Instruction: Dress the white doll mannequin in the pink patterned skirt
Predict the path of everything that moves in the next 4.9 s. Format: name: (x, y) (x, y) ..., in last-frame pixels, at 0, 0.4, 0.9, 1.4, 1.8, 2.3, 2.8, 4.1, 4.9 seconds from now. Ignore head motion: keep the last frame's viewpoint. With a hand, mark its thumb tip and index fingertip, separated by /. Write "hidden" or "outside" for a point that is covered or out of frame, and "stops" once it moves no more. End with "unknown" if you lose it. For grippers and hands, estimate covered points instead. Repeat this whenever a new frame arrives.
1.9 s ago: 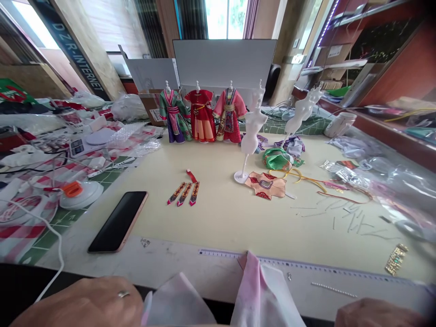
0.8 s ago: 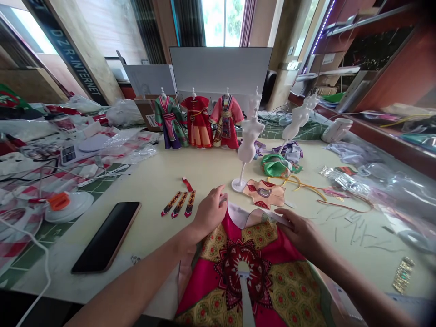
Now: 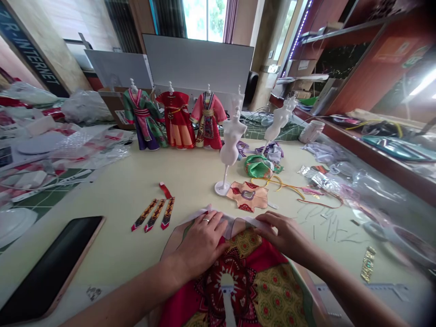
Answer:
pink patterned skirt: (232, 277) (229, 267) stops
peach doll top with red motifs: (248, 195) (247, 194) (257, 190) (260, 182) (267, 187) stops
pointed patterned fabric strip: hidden hidden (239, 187) (239, 187) (239, 187) (237, 187) (211, 210) (218, 211) (210, 212)
left hand: (228, 242)/(227, 225) (231, 246)/(226, 220) (228, 245)/(226, 220) (215, 216)/(218, 208) (215, 206)/(215, 209) (222, 215)/(220, 200) (210, 197)/(222, 211) (219, 212)/(223, 208) (211, 208)/(212, 209)
right hand: (258, 224)/(256, 221) (252, 206)/(249, 204) (260, 184)/(259, 190) (267, 169)/(265, 168) (272, 175)/(269, 170) (244, 190)/(244, 193) (223, 210)/(223, 213) (221, 217)/(220, 220) (219, 228)/(215, 229)

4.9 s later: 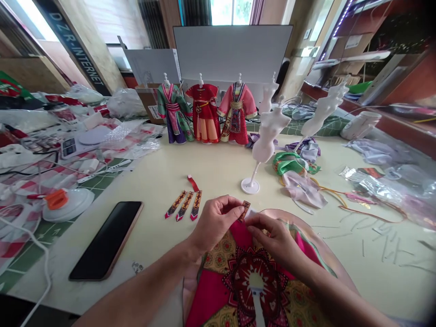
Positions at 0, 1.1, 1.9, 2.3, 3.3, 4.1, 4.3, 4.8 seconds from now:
red ribbon strip: (193, 183) (193, 183) (193, 184) (192, 181) (219, 181) (211, 178) (199, 177) (165, 170)
pointed patterned fabric strip: (196, 205) (196, 205) (196, 205) (196, 205) (231, 202) (224, 203) (215, 205) (187, 218)
pointed patterned fabric strip: (245, 211) (165, 208) stops
left hand: (245, 206)/(245, 208) (176, 193)/(178, 196) (191, 178)/(190, 177) (192, 172)/(190, 176) (210, 172)/(212, 172) (199, 171)/(201, 171) (186, 170)/(189, 171) (154, 167)/(160, 168)
right hand: (250, 227)/(245, 228) (247, 231)/(244, 233) (247, 232)/(244, 234) (247, 232)/(244, 234) (255, 226)/(248, 225) (234, 206)/(230, 197) (211, 199)/(210, 201) (195, 202)/(191, 198)

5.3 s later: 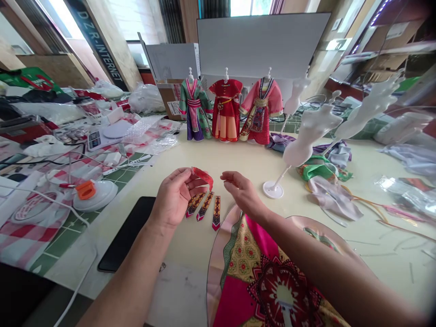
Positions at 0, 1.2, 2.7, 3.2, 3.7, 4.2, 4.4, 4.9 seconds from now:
red ribbon strip: (202, 175) (224, 194) (235, 201) (232, 207) (234, 200) stops
left hand: (193, 170)/(197, 173) (222, 188)/(222, 192) (238, 203)/(235, 193) (235, 203)/(236, 192) (231, 199)/(232, 198) (233, 201)/(237, 204) (231, 201)/(233, 206) (226, 198)/(227, 201)
right hand: (226, 184)/(219, 176) (234, 200)/(224, 196) (239, 197)/(237, 203) (236, 206)/(236, 203) (238, 200)/(239, 204) (239, 202)/(235, 204) stops

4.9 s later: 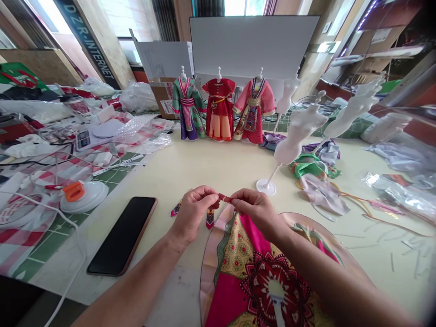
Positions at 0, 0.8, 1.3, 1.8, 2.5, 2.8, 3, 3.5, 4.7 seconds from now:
red ribbon strip: (224, 198) (216, 187) (218, 185) (206, 179) (203, 179) (201, 182) (200, 182) (199, 182) (205, 184)
left hand: (219, 196)/(220, 199) (204, 182)/(202, 184) (200, 180)/(200, 183) (190, 175)/(190, 176) (187, 176)/(189, 179) (186, 179)/(188, 181) (185, 179)/(187, 181) (184, 178)/(185, 176) (188, 179)/(189, 182)
right hand: (232, 201)/(230, 205) (232, 194)/(229, 194) (235, 188)/(234, 190) (220, 183)/(219, 184) (217, 182)/(214, 183) (217, 184)/(213, 180) (214, 187)/(211, 188) (214, 188)/(213, 191) (237, 191)/(231, 189)

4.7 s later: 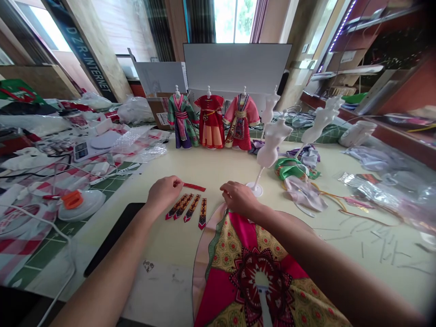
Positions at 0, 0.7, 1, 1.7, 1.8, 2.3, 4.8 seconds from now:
pink patterned skirt: (260, 271) (267, 272) (269, 271) (278, 275) stops
peach doll top with red motifs: (305, 193) (305, 193) (305, 193) (305, 193) (305, 193) (305, 193) (254, 241)
left hand: (181, 184)/(182, 187) (248, 243)/(252, 237) (225, 207)/(228, 204) (194, 187)/(197, 185) (201, 195)/(202, 191) (195, 207)/(198, 196) (256, 216)/(259, 214)
right hand: (226, 193)/(221, 191) (306, 236)/(298, 234) (307, 234)/(297, 231) (306, 232)/(297, 228) (306, 232)/(298, 228) (311, 227)/(303, 225) unknown

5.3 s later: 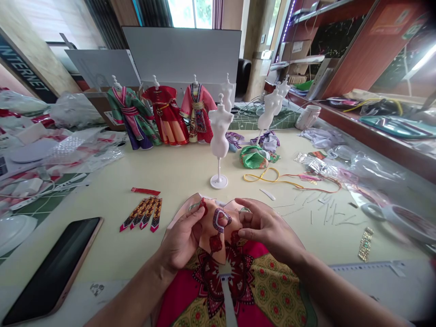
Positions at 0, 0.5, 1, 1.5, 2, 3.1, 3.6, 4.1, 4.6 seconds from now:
peach doll top with red motifs: (220, 227) (228, 221) (228, 225) (230, 222) (233, 224) (234, 240) (232, 243) (235, 245) (236, 246)
left hand: (208, 207)/(211, 200) (210, 213)/(200, 193) (215, 219)/(216, 210) (210, 224)/(216, 219) (216, 220)/(218, 223) (209, 251)/(221, 248) (210, 256)/(220, 254) (210, 252)/(219, 251) (212, 252)/(218, 249)
right hand: (239, 231)/(235, 201) (249, 217)/(244, 197) (247, 220)/(242, 206) (247, 218)/(241, 214) (249, 212)/(245, 215) (259, 247)/(249, 247) (256, 250)/(248, 251) (256, 249)/(250, 249) (260, 244)/(257, 246)

